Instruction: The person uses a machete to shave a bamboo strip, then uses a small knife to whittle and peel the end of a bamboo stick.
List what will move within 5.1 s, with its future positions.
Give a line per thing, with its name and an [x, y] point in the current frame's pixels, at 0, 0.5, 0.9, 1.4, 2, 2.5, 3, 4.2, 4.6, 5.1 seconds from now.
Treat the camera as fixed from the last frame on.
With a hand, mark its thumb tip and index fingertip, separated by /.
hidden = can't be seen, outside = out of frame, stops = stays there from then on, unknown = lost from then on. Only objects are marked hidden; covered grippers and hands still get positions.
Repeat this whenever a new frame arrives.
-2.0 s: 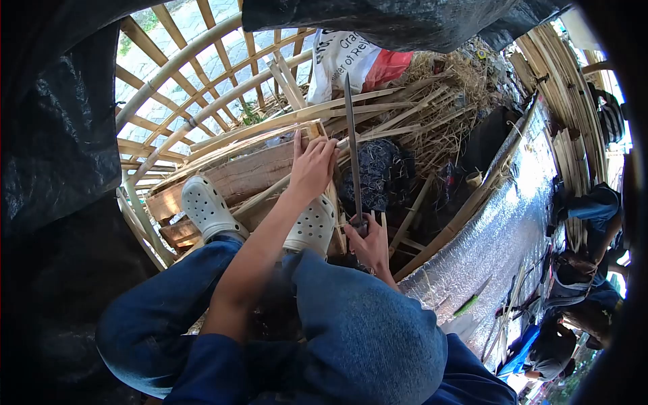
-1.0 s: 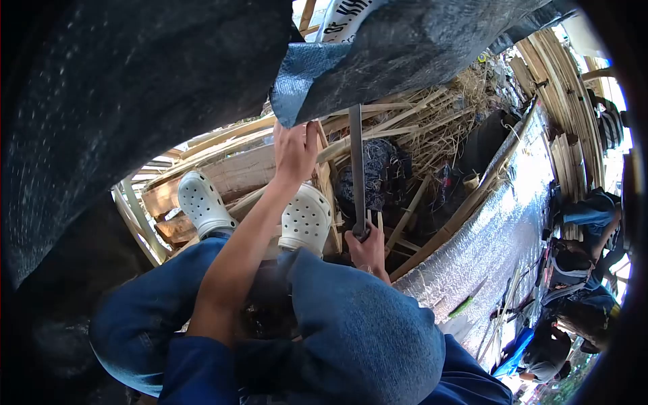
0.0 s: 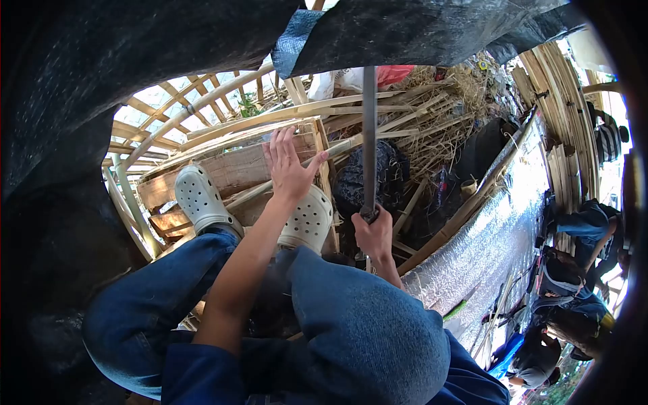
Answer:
machete: [370, 142] [386, 142] [377, 144] [398, 139] [362, 152] [354, 148] [354, 151] [380, 166] [359, 200] [357, 209]
left hand: [326, 154]/[292, 127] [326, 155]/[290, 128] [325, 157]/[288, 130] [323, 159]/[285, 131] [324, 160]/[285, 133] [324, 162]/[283, 134] [322, 165]/[281, 136] [330, 174]/[327, 157] [334, 171]/[334, 164] [357, 127]/[348, 114]
right hand: [358, 213]/[364, 221] [367, 213]/[369, 217] [364, 216]/[367, 221] [371, 216]/[374, 225] [349, 212]/[352, 218] [352, 212]/[354, 221] [354, 216]/[358, 222] [373, 238]/[381, 230] [359, 271]/[368, 260] [364, 276]/[356, 281]

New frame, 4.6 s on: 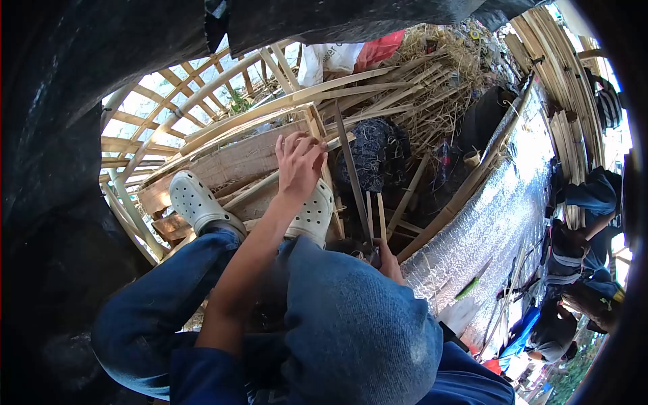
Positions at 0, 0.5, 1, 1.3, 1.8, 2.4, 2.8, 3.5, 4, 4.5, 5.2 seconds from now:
machete: [354, 182] [353, 192] [347, 185] [340, 134] [335, 118] [340, 134] [331, 108] [336, 148] [348, 196] [338, 147] [337, 128]
black plastic tarp: [86, 61] [86, 61] [86, 61] [86, 61] [86, 61] [86, 61] [86, 61] [86, 61] [104, 121] [52, 104] [76, 84]
left hand: [324, 155]/[324, 148] [340, 106]/[329, 94] [334, 100]/[319, 89] [336, 93]/[320, 87] [321, 152]/[307, 131] [337, 104]/[327, 93] [319, 114]/[309, 105] [337, 80]/[329, 62] [313, 108]/[310, 96] outside [178, 42]/outside
right hand: [360, 257]/[370, 244] [367, 262]/[359, 267] [356, 243]/[352, 261] [347, 153]/[344, 179] [341, 127]/[337, 150] [348, 165]/[341, 193] [336, 123]/[333, 153] [337, 169]/[336, 198] [353, 239]/[350, 255] [350, 192]/[340, 219] [354, 153]/[344, 180]

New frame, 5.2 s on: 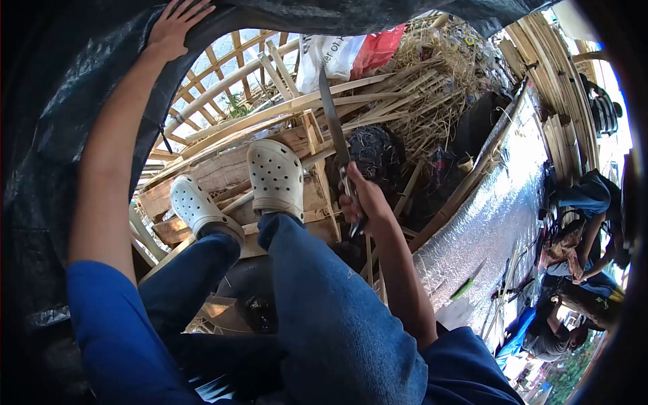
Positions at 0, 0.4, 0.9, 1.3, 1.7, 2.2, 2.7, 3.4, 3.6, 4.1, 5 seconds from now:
machete: [338, 140] [333, 137] [342, 185] [339, 168] [334, 162] [343, 186] [346, 195] [345, 195] [332, 138] [333, 148] [348, 206]
black plastic tarp: [81, 91] [122, 91] [94, 143] stops
left hand: [182, 51]/[214, 6] [258, 103]/[271, 69] [337, 113]/[332, 107] [316, 135]/[307, 117] [315, 155]/[312, 147] [321, 156]/[316, 156] [323, 161]/[315, 157] [322, 167]/[315, 159] [322, 168]/[317, 160] [320, 165]/[316, 156] [322, 168]/[315, 164]
right hand: [354, 163]/[344, 189] [342, 165]/[335, 191] [356, 223]/[350, 249] [352, 216]/[346, 237] [338, 191]/[335, 212] [356, 233]/[347, 254] [362, 237]/[353, 256] [354, 228]/[352, 249] [337, 160]/[337, 192] [339, 179]/[338, 205] [362, 261]/[356, 282]

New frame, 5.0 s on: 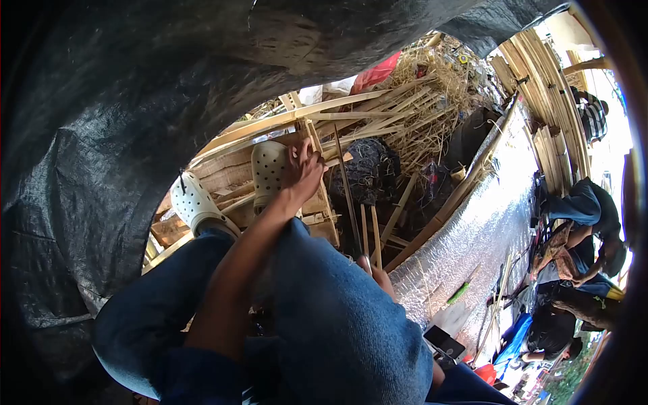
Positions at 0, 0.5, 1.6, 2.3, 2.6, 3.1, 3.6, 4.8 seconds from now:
machete: [349, 202] [346, 186] [345, 183] [348, 212] [336, 152] [334, 149] [338, 168] [335, 138]
left hand: [324, 170]/[317, 167] [319, 170]/[317, 165] [322, 168]/[316, 160] [324, 169]/[316, 163] [319, 162]/[313, 152] [320, 167]/[312, 156] [321, 169]/[314, 162] [318, 168]/[315, 153]
right hand: [363, 254]/[357, 278] [360, 234]/[355, 257] [356, 248]/[352, 247] [355, 265]/[351, 276] [344, 188]/[339, 211] [334, 177]/[331, 199] [346, 205]/[342, 227] [346, 149]/[332, 175]

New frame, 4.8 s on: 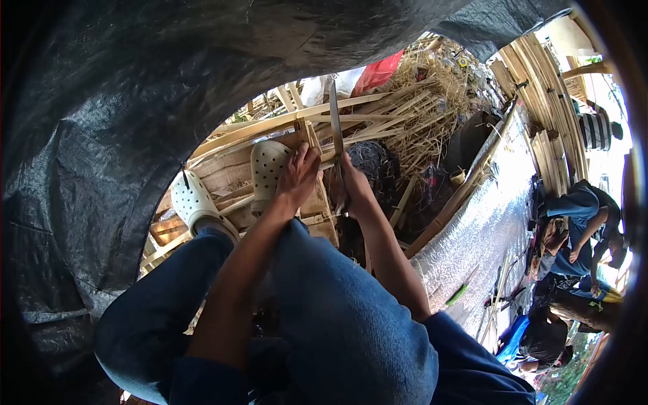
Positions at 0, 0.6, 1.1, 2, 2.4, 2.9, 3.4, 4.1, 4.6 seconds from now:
machete: [338, 142] [339, 147] [338, 147] [342, 170] [352, 200] [351, 205] [351, 201] [582, 194] [382, 178]
left hand: [321, 171]/[318, 156] [320, 170]/[317, 147] [318, 170]/[313, 148] [317, 166]/[313, 148] [316, 165]/[312, 146] [319, 165]/[315, 147] [313, 165]/[310, 147] [313, 162]/[310, 145] [310, 158]/[310, 143]
right hand: [349, 152]/[335, 178] [352, 165]/[339, 191] [355, 160]/[343, 180] [357, 198]/[346, 223] [351, 242]/[358, 242] [349, 223]/[349, 236] [367, 264]/[362, 261] [523, 203]/[522, 204] [365, 237]/[365, 243]

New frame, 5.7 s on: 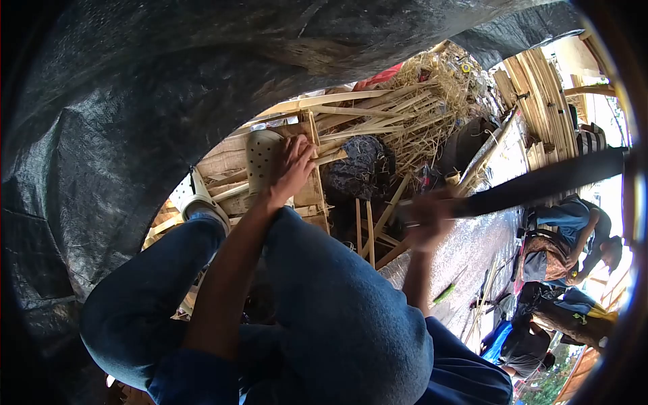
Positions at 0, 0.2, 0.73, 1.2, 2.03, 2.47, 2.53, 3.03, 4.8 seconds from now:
machete: [516, 192] [372, 159] [422, 185] [541, 183] [413, 195] [550, 209] [550, 233] [551, 208] [538, 201]
left hand: [313, 163]/[312, 143] [308, 161]/[303, 135] [309, 166]/[302, 134] [308, 164]/[300, 130] stops
right hand: [417, 202]/[414, 202] [347, 222]/[349, 226] [359, 215]/[360, 217] [465, 205]/[458, 207] [365, 218]/[364, 218] [477, 203]/[474, 207] [453, 211]/[449, 214] [465, 218]/[469, 217] [462, 233]/[462, 231]

